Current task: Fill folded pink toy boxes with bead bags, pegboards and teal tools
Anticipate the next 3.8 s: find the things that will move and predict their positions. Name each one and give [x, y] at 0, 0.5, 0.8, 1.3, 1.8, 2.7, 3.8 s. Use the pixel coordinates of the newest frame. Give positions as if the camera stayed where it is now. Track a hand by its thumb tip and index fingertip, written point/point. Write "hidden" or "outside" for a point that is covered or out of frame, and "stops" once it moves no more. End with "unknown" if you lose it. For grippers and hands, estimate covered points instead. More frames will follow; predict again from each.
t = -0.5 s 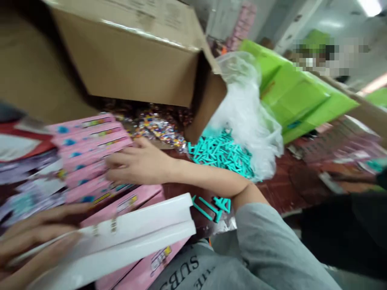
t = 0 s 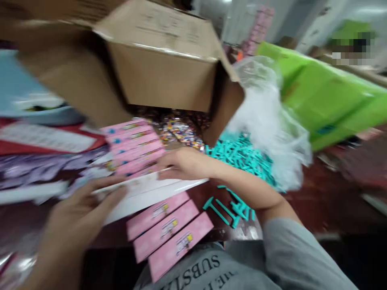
white sticker backing sheet: [151, 192] [146, 194] [156, 205] [148, 199] [148, 188] [146, 171] [141, 156]
left hand: [131, 186]/[131, 185] [109, 191]/[115, 197] [114, 200]/[121, 201] [106, 187]/[114, 201] [106, 177]/[110, 192] [102, 160]/[100, 181] [103, 146]/[97, 167]
right hand: [156, 180]/[161, 181] [143, 176]/[143, 178] [142, 164]/[141, 164] [141, 161]/[141, 161] [135, 153]/[141, 153] [120, 153]/[126, 154] [112, 145]/[116, 146]

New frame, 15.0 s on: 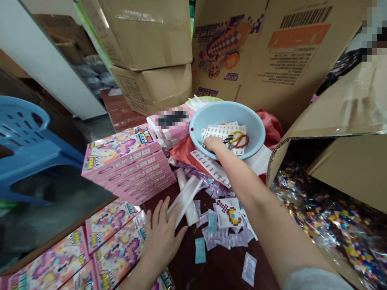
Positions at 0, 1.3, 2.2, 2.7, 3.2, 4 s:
white sticker backing sheet: [185, 199] outside outside outside outside outside
left hand: [179, 220]/[178, 205] outside outside outside outside outside

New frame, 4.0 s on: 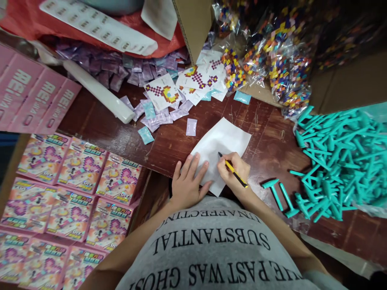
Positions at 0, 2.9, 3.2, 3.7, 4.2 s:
white sticker backing sheet: [219, 151] outside outside outside [98, 282]
pink toy box: hidden [94, 266] [88, 263] outside outside
left hand: [211, 181]/[208, 163] outside outside outside outside/[95, 270]
right hand: [224, 159]/[223, 162] [115, 252]/[85, 262] [115, 246]/[97, 250] outside/[44, 289] [91, 274]/outside

